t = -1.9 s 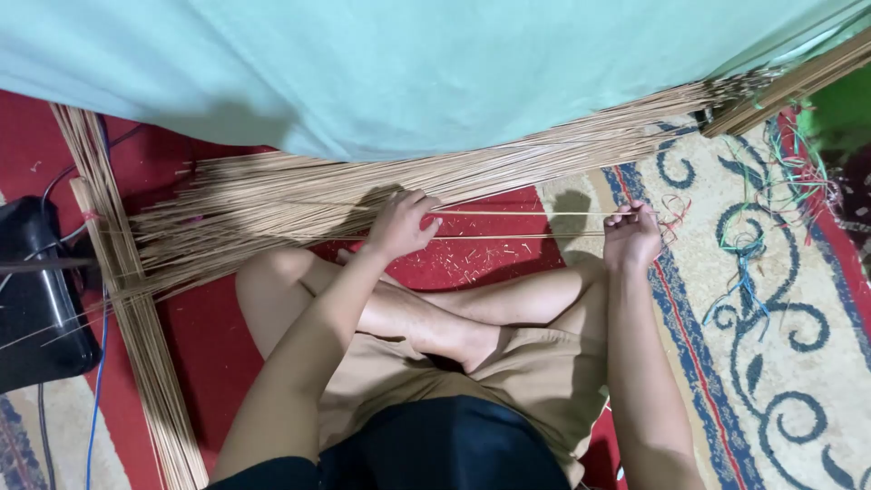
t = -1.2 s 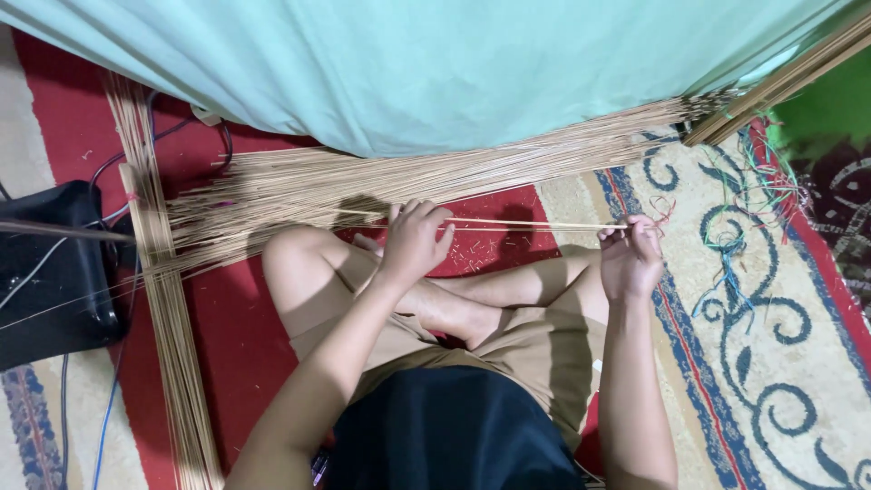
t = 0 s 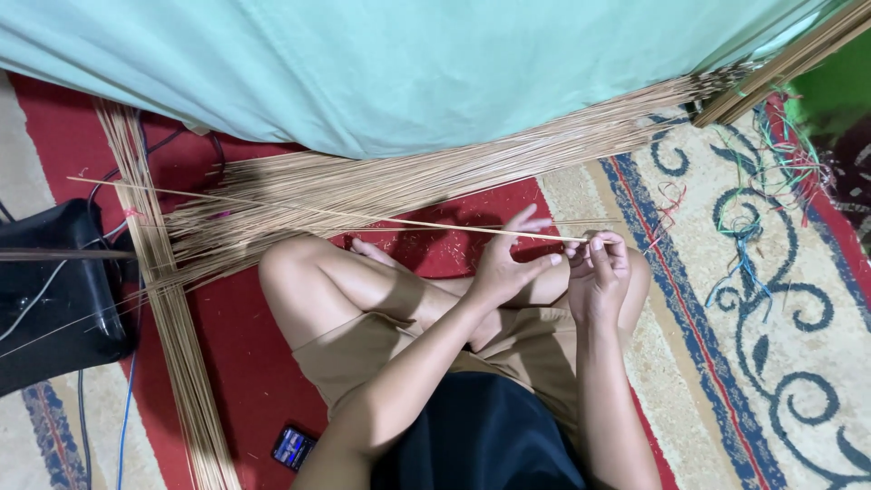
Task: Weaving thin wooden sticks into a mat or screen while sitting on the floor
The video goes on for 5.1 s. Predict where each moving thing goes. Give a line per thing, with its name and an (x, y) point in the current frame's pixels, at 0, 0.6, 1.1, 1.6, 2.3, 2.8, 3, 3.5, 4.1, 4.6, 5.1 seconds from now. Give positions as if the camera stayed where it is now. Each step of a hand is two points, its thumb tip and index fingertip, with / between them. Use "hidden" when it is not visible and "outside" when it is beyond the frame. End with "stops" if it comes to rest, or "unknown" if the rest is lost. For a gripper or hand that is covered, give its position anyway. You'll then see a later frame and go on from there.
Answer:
thin wooden stick: (333, 211) (354, 217) (330, 185) (330, 193) (320, 237) (377, 233) (414, 243) (501, 239) (454, 242) (410, 251) (488, 245)
left hand: (560, 259)/(533, 203) (515, 252)/(517, 247) (455, 241)/(455, 238) (419, 177)/(390, 156) (529, 246)/(527, 238) (456, 230)/(470, 229) (483, 238)/(494, 239) (401, 221)/(413, 220) (426, 233)/(440, 231) (477, 245)/(483, 244) (382, 227)/(397, 228)
right hand: (597, 240)/(600, 235) (604, 237)/(606, 233) (634, 238)/(634, 236) (622, 238)/(622, 235) (589, 240)/(591, 236) (636, 239)/(630, 230) (553, 237)/(537, 238) (666, 244)/(645, 246) (605, 250)/(588, 249) (542, 251)/(530, 251) (640, 255)/(622, 255)

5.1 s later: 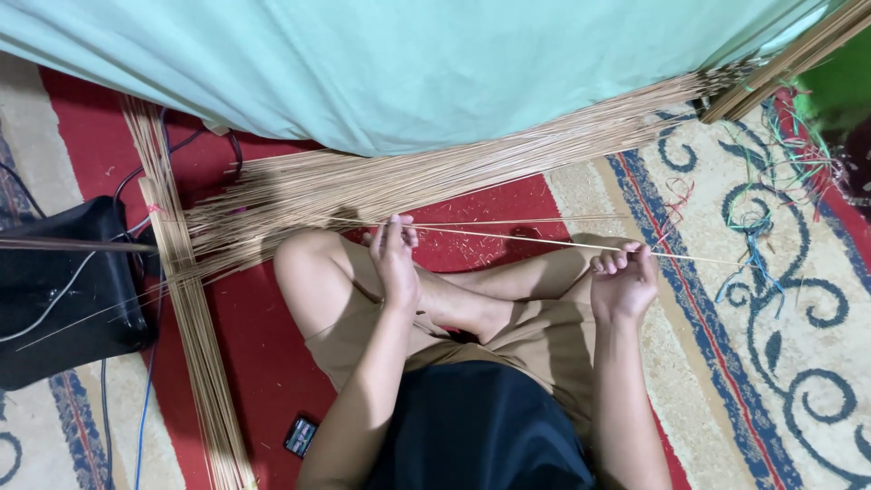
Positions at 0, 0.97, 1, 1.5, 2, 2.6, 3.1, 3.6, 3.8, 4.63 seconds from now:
thin wooden stick: (497, 235) (402, 238) (401, 239) (427, 246) (497, 237) (421, 240) (427, 248) (466, 234) (486, 231) (426, 240)
left hand: (394, 217)/(408, 219) (432, 225)/(447, 229) (434, 226)/(449, 229) (492, 241)/(498, 244) (419, 220)/(427, 220) (472, 236)/(479, 236) (483, 243)/(493, 243) (398, 222)/(408, 219) (389, 217)/(400, 213) (442, 231)/(452, 232)
right hand: (649, 246)/(630, 246) (649, 246)/(647, 242) (641, 246)/(641, 244) (543, 244)/(528, 245) (656, 243)/(641, 242) (572, 241)/(557, 239) (574, 247)/(562, 245) (642, 248)/(630, 246) (649, 244)/(634, 242) (596, 247)/(582, 241)

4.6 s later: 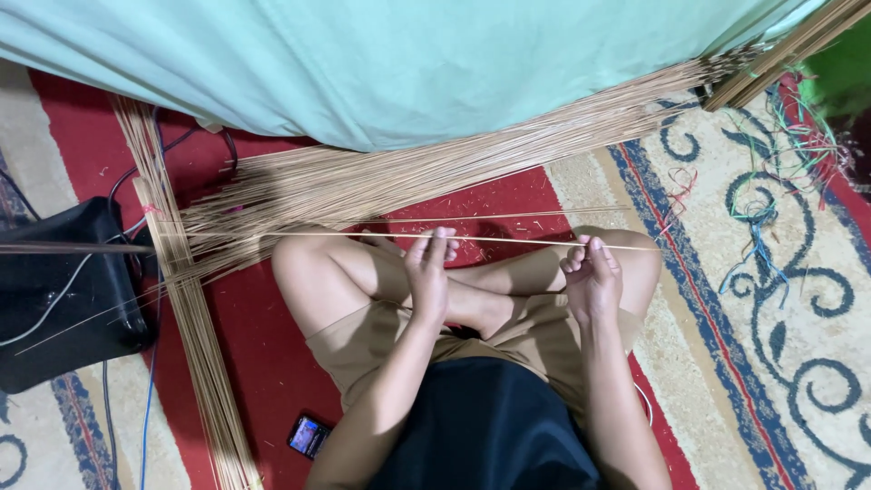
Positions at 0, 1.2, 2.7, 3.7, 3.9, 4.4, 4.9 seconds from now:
thin wooden stick: (425, 237) (469, 236) (474, 233) (428, 235) (417, 244) (467, 238) (406, 247)
left hand: (440, 227)/(451, 229) (426, 227)/(433, 226) (427, 223)/(432, 222) (459, 231)/(466, 228) (498, 240)/(503, 238) (447, 231)/(454, 228) (494, 244)/(498, 240)
right hand: (597, 240)/(583, 234) (633, 242)/(616, 242) (633, 237)/(614, 236) (630, 243)/(616, 237) (570, 246)/(557, 239) (642, 241)/(629, 237) (547, 251)/(537, 245)

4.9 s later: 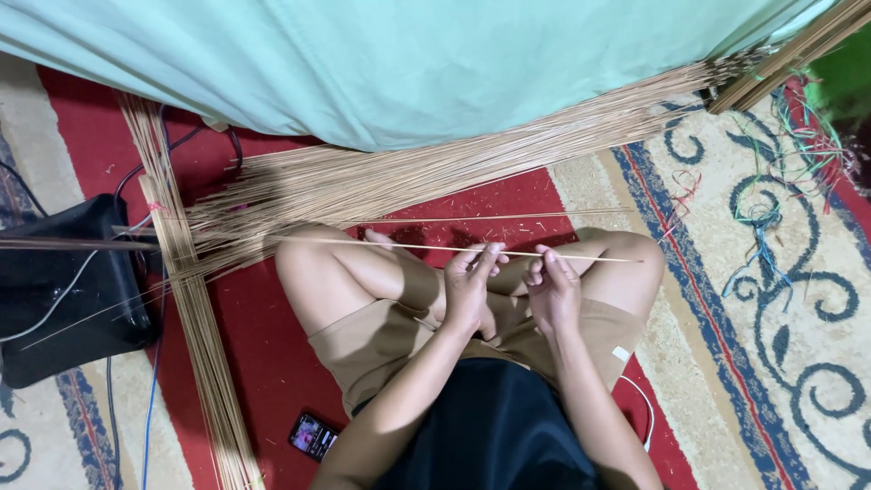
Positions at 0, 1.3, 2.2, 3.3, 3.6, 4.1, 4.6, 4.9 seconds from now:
thin wooden stick: (408, 246) (395, 244) (462, 237) (414, 215) (424, 212) (437, 204) (439, 217) (441, 221)
left hand: (496, 244)/(501, 241) (477, 240)/(486, 239) (445, 228)/(456, 227) (501, 207)/(502, 208) (499, 225)/(495, 209) (478, 222)/(476, 211) (475, 217)/(476, 214) (483, 229)/(477, 219)
right hand: (550, 252)/(539, 246) (557, 244)/(546, 238) (609, 243)/(600, 237) (558, 204)/(551, 199) (567, 204)/(564, 199) (569, 207)/(566, 208) (576, 208)/(571, 210) (576, 216)/(570, 213)

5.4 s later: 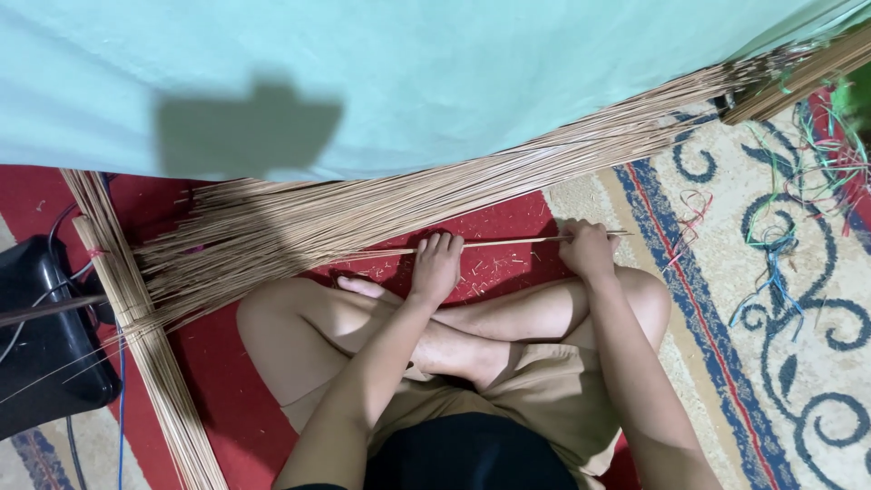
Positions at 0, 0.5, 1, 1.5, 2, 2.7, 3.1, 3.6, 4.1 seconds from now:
thin wooden stick: (415, 249) (409, 248) (389, 241) (373, 230) (366, 240) (385, 257) (382, 249) (372, 240) (372, 236)
thin wooden stick: (415, 250) (410, 250) (390, 245) (375, 233) (366, 243) (384, 261) (382, 251) (372, 244) (372, 241)
left hand: (460, 254)/(457, 249) (469, 248)/(457, 247) (449, 244)/(436, 246) (463, 239)/(450, 236) (456, 243)/(442, 243) (448, 254)/(438, 256) (446, 252)/(445, 248) (439, 251)/(447, 241) (439, 250)/(450, 239)
right hand: (565, 245)/(562, 239) (570, 237)/(568, 230) (628, 216)/(611, 209) (613, 220)/(605, 211) (542, 246)/(542, 224) (534, 249)/(529, 241) stops

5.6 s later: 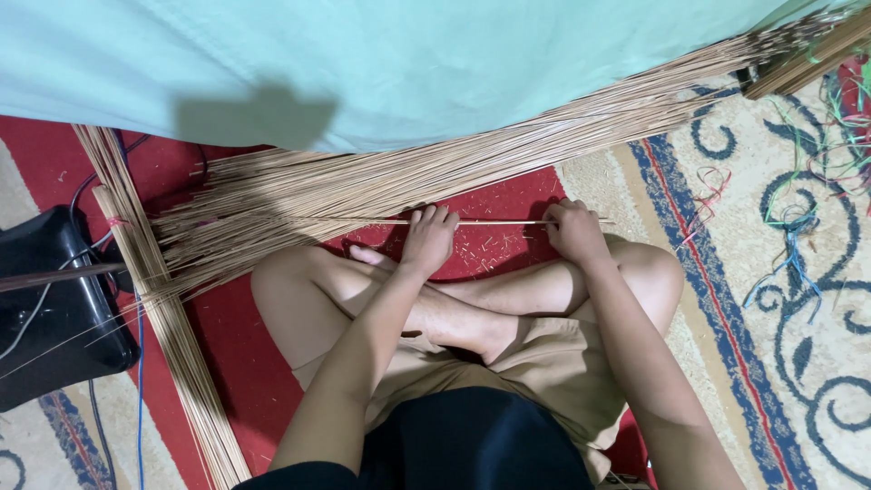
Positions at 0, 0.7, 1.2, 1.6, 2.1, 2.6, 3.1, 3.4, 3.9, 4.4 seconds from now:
left hand: (455, 228)/(453, 226) (455, 225)/(451, 223) (458, 224)/(451, 224) (456, 229)/(452, 224) (459, 239)/(462, 234) (462, 238)/(466, 229) (438, 194)/(438, 184) (432, 193)/(432, 189) (428, 195)/(429, 191) (423, 194)/(420, 193)
right hand: (548, 228)/(548, 221) (596, 195)/(593, 192) (614, 183)/(582, 191) (553, 230)/(544, 206) (541, 234)/(538, 228) (542, 238)/(542, 227) (523, 180)/(527, 164) (519, 168)/(521, 165) (522, 164)/(526, 160) (576, 158)/(573, 154)

